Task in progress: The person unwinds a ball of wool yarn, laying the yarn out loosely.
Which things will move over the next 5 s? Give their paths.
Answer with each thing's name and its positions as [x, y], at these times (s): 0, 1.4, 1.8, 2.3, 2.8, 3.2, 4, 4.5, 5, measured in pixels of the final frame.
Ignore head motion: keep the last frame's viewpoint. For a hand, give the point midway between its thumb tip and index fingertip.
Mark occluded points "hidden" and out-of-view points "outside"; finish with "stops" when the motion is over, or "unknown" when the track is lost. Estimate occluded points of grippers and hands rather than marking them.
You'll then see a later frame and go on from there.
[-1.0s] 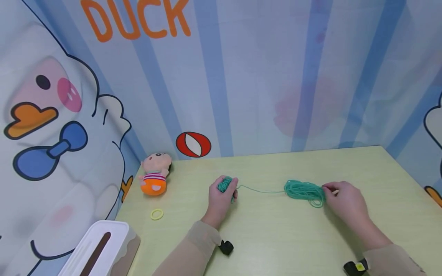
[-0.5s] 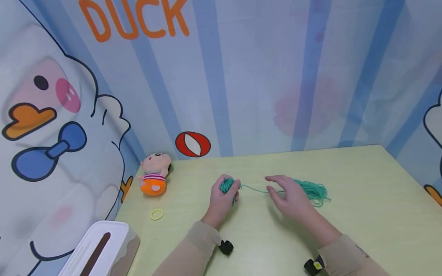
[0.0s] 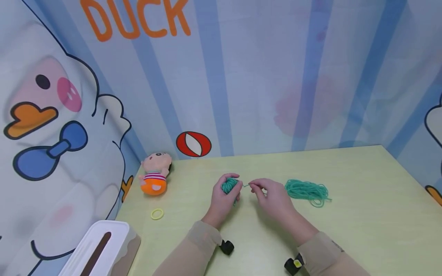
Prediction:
right hand: [247, 181] [320, 170] [316, 182] [278, 177] [249, 182] [263, 170] [312, 168] [322, 179] [309, 188]

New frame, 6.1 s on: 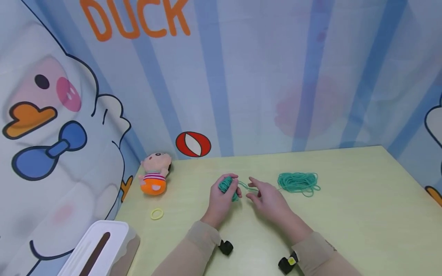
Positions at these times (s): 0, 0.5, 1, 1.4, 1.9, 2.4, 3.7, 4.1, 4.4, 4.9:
right hand: [246, 182] [252, 184] [279, 179] [295, 179] [314, 185] [302, 182] [263, 181] [282, 176] [303, 176] [314, 185]

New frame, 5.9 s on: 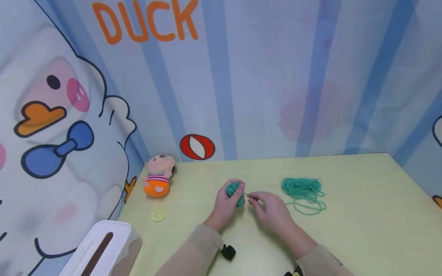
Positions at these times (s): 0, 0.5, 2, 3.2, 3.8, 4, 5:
green yarn ball: [234, 191] [233, 190] [222, 187] [230, 190] stops
left hand: [242, 181] [242, 182] [232, 176] [240, 179] [236, 180] stops
right hand: [247, 193] [268, 188] [319, 192] [249, 185] [282, 182] [296, 181] [317, 191]

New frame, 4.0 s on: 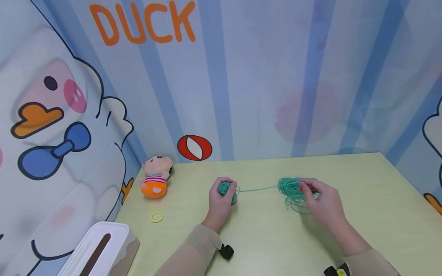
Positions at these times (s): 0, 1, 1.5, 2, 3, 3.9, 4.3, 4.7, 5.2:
left hand: [233, 179] [234, 178] [235, 181] [238, 180] [238, 186] [234, 179] [235, 176] [242, 179] [243, 186]
right hand: [292, 180] [313, 190] [253, 190] [247, 194] [286, 183] [312, 189] [304, 190] [259, 185] [249, 190]

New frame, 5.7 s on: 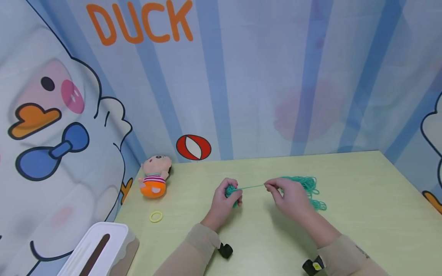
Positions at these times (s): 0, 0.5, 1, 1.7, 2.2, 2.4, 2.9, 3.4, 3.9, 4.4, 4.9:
green yarn ball: [231, 192] [228, 188] [230, 189] [228, 188] [222, 187] [223, 187] [229, 189] [229, 189] [227, 188] stops
left hand: [238, 185] [237, 180] [233, 181] [235, 182] [230, 179] [232, 178] [235, 180] [239, 179] [235, 181] stops
right hand: [262, 182] [281, 181] [295, 180] [306, 183] [312, 186] [309, 190] [272, 185] [244, 195] [261, 190] [284, 184] [308, 185]

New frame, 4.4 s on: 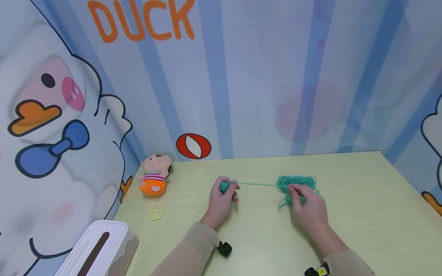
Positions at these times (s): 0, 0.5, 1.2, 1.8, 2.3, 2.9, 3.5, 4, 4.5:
green yarn ball: [225, 187] [224, 187] [224, 187] [231, 191] [228, 188] [225, 186] [222, 185] [229, 190] [233, 193]
right hand: [284, 184] [308, 185] [301, 184] [241, 188] [252, 186] [283, 184] [310, 184] [297, 185] [243, 188]

